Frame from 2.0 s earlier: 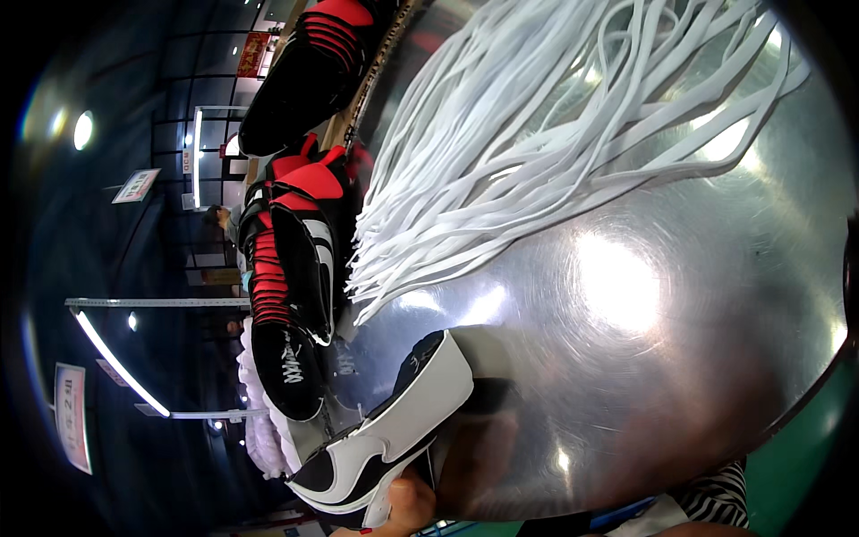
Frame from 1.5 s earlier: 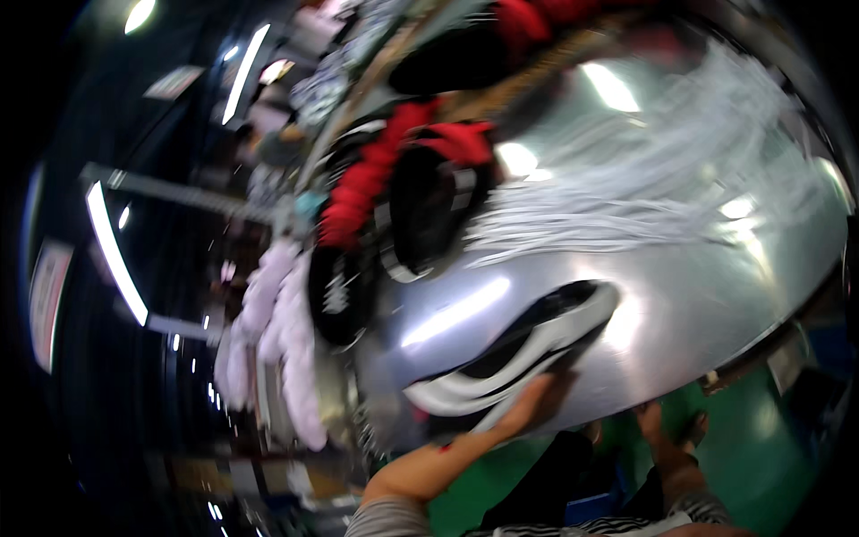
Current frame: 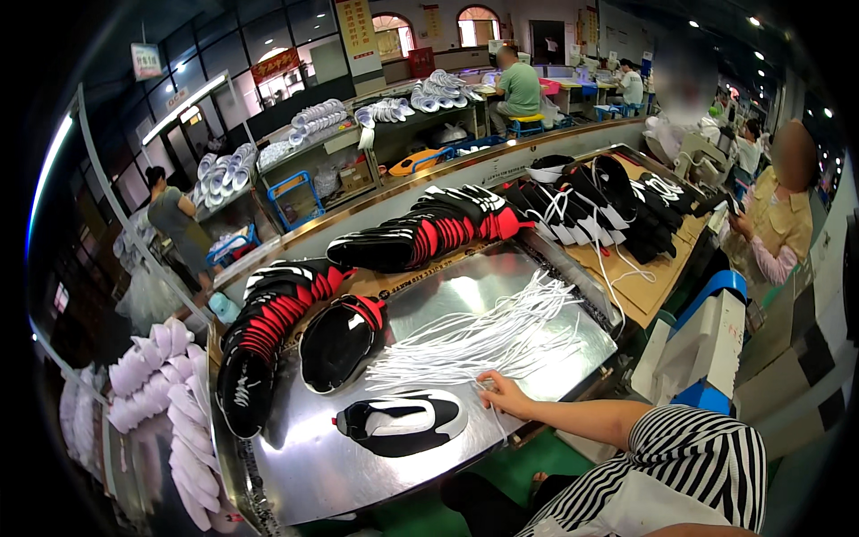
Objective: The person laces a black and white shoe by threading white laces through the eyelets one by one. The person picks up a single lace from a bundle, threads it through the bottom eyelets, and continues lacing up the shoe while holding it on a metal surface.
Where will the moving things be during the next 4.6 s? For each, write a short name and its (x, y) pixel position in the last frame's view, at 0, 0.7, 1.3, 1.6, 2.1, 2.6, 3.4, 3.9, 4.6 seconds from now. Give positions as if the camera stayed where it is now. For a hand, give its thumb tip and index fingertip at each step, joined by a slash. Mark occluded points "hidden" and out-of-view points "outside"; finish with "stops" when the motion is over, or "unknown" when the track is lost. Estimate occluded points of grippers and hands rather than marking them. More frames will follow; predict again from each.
single white shoelace: (495, 413) (499, 411) (510, 426) (499, 442) (475, 473) (483, 477) (450, 444) (423, 451) (441, 450)
small awl with gray wrapped handle: hidden hidden hidden hidden hidden (501, 445) (446, 413) (453, 431) (452, 439)
left hand: (482, 453)/(481, 450) (510, 421)/(509, 420) (467, 432)/(468, 431) (414, 503)/(417, 498) (483, 491)/(490, 479) (479, 507)/(481, 495) (407, 407)/(420, 425) (419, 420)/(434, 422) (429, 435)/(432, 433)
right hand: (481, 394)/(479, 387) (494, 417)/(491, 411) (496, 416)/(493, 407) (488, 399)/(486, 394) (472, 453)/(472, 451) (489, 450)/(489, 436) (433, 418)/(435, 414) (439, 431)/(439, 434) (443, 441)/(447, 432)

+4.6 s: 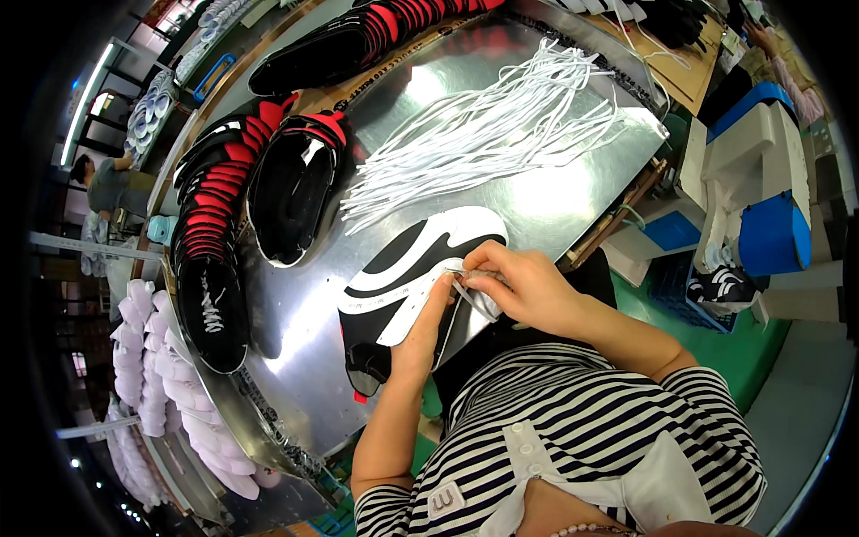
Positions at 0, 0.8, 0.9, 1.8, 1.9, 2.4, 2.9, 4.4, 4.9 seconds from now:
black and white shoe upper: (413, 289) (415, 329) (417, 330) (419, 269) (417, 282) (373, 227) (419, 274) (420, 274) (427, 284)
single white shoelace: (472, 298) hidden hidden (472, 293) (472, 293) (457, 280) (473, 301) (458, 266) (454, 259)
small awl with gray wrapped handle: (483, 275) hidden hidden (501, 203) (499, 199) (495, 221) (490, 247) (476, 280) (468, 282)
left hand: (447, 279)/(450, 273) (453, 309)/(447, 281) (459, 311)/(450, 274) (424, 284)/(431, 281) (444, 320)/(437, 297) (364, 276)/(352, 260) (434, 288)/(434, 278) (446, 264)/(436, 269) (446, 288)/(443, 274)
right hand: (472, 283)/(473, 266) (469, 295)/(470, 268) (464, 300)/(463, 276) (473, 221)/(478, 200) (475, 214)/(478, 202) (557, 345)/(563, 338) (461, 263)/(457, 252) (473, 288)/(480, 272) (470, 287)/(481, 270)

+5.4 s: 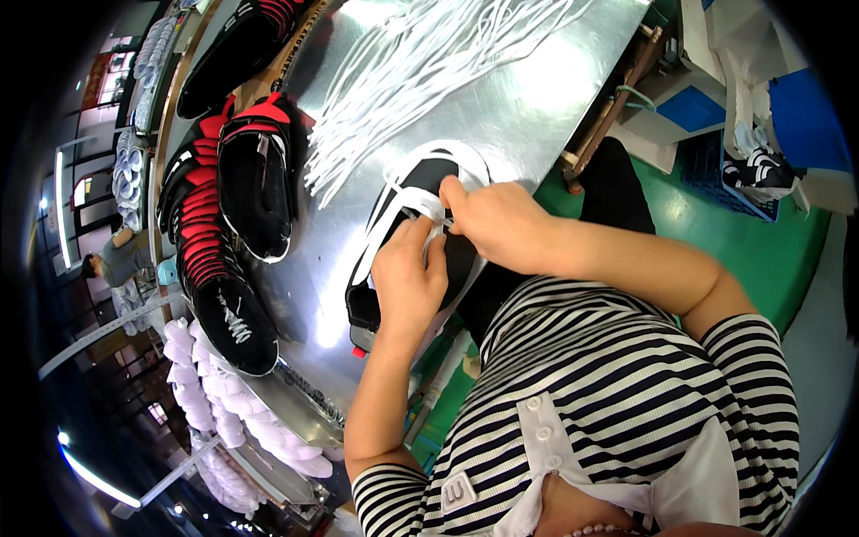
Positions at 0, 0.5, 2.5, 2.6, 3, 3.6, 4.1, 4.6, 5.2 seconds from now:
black and white shoe upper: (413, 239) (408, 245) (422, 221) (420, 221) (409, 221) (396, 231) (396, 235) (392, 234) (399, 235)
single white shoelace: (427, 201) (446, 232) (381, 252) (383, 251) (346, 242) (335, 247) (315, 280) (447, 226) (420, 202)
small awl with gray wrapped handle: (481, 175) (517, 120) (509, 135) (503, 133) (494, 132) (446, 146) (432, 146) (455, 194) (438, 194)
left hand: (437, 241)/(433, 226) (445, 269)/(441, 264) (322, 297)/(319, 299) (337, 293)/(334, 296) (271, 282)/(281, 270) (262, 292)/(265, 279) (218, 372)/(214, 368) (405, 207)/(404, 203) (402, 213)/(427, 222)
right hand: (459, 225)/(459, 202) (491, 152)/(501, 122) (491, 172)/(488, 133) (488, 172)/(485, 130) (474, 162)/(483, 114) (435, 158)/(437, 149) (431, 156)/(438, 148) (434, 209)/(425, 197) (427, 221)/(426, 175)

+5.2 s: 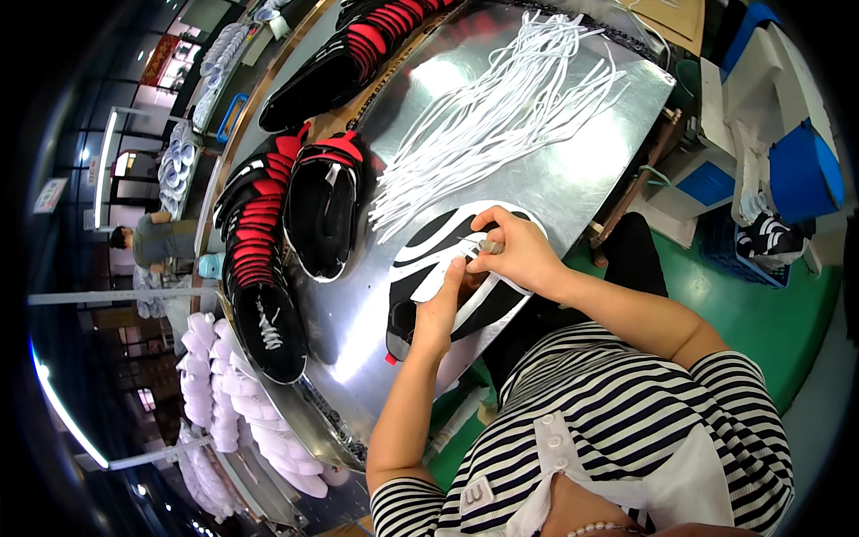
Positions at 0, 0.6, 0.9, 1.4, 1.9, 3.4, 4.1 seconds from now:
black and white shoe upper: (450, 275) (456, 277) (456, 279) (453, 280) (452, 279) (470, 261) (475, 267)
single white shoelace: (472, 250) (499, 287) (502, 292) (492, 289) (493, 289) (503, 259) (500, 261)
small awl with gray wrapped handle: (487, 246) (490, 256) (485, 259) (480, 261) (476, 257) hidden (485, 193)
left hand: (457, 256)/(473, 268) (460, 263)/(466, 272) (462, 267)/(464, 270) (462, 268)/(462, 265) (457, 266)/(463, 275) (470, 245)/(467, 246) (484, 293)/(477, 290)
right hand: (476, 266)/(479, 229) (477, 269)/(481, 240) (474, 275)/(480, 244) (472, 274)/(478, 249) (477, 262)/(482, 250) (480, 207)/(475, 201) (486, 198)/(481, 185)

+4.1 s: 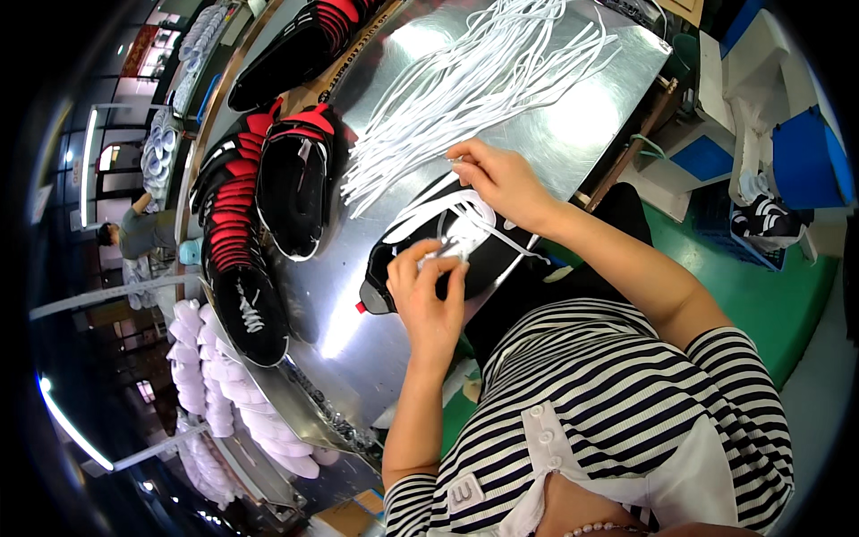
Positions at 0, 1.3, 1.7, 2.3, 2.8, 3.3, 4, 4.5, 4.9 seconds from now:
black and white shoe upper: (450, 242) (456, 234) (460, 235) (460, 243) (466, 258) (471, 259) (475, 248) (453, 241) (445, 234)
single white shoelace: (476, 235) (471, 230) (455, 259) (483, 273) (496, 245) (501, 264) (488, 271) (483, 232) (455, 227)
small awl with gray wrapped handle: (459, 162) (480, 242) (470, 257) (479, 263) (493, 183) (495, 242) (500, 215) (503, 196) (481, 183)
left hand: (460, 269)/(451, 267) (472, 258)/(461, 255) (480, 277)/(470, 275) (487, 285)/(477, 284) (495, 286)/(469, 260) (477, 247)/(445, 230) (467, 257)/(451, 233) (446, 234)/(411, 208) (420, 250)/(392, 223)
right hand: (460, 168)/(456, 154) (477, 246)/(483, 238) (480, 264)/(467, 252) (491, 272)/(472, 257) (487, 192)/(476, 171) (497, 249)/(477, 232) (496, 253)/(490, 230) (492, 203)/(493, 192) (478, 194)/(482, 175)

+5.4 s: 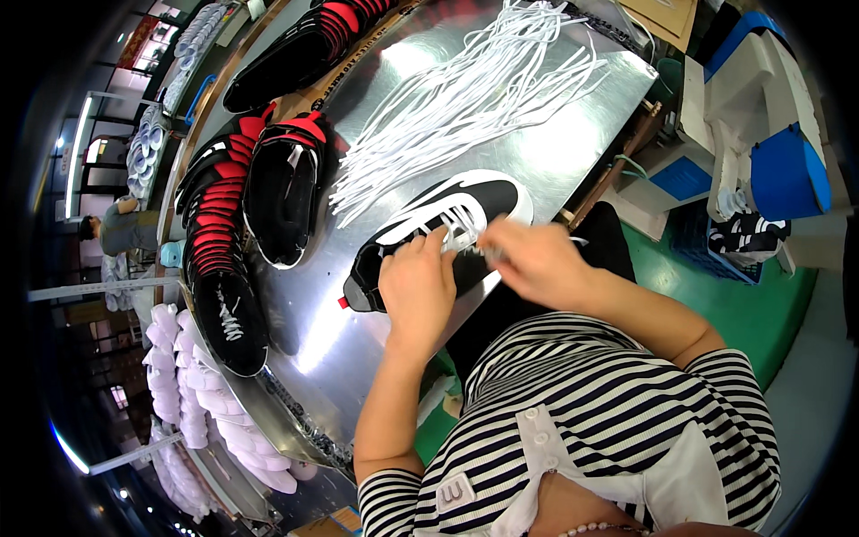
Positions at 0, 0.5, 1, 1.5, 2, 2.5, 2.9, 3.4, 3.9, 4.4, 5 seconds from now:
black and white shoe upper: (436, 239) (439, 224) (432, 246) (431, 249) (435, 243) (437, 246) (429, 256) (429, 258) (436, 261) (449, 255) (436, 263)
single white shoelace: (463, 231) (471, 232) (462, 235) (456, 232) (457, 225) (465, 232) (476, 267) (459, 277) (465, 270) (490, 223) (445, 270)
small awl with gray wrapped handle: (491, 251) (506, 237) (494, 220) (475, 202) (493, 253) (480, 256) (538, 239) (501, 242) (467, 244) (561, 28) (465, 253)
left hand: (452, 254)/(442, 234) (464, 252)/(452, 241) (447, 255)/(441, 246) (460, 257)/(444, 249) (462, 255)/(442, 253) (466, 264)/(450, 259) (450, 279)/(441, 280) (452, 280)/(448, 278) (462, 280)/(458, 278) (470, 282)/(466, 273) (424, 245)/(412, 233)
right hand: (497, 271)/(488, 259) (485, 257)/(487, 248) (475, 237)/(471, 232) (455, 209)/(457, 196) (492, 262)/(498, 250) (481, 259)/(488, 252) (527, 247)/(528, 227) (471, 264)/(462, 252) (466, 264)/(458, 249) (523, 50)/(515, 36) (463, 286)/(458, 283)

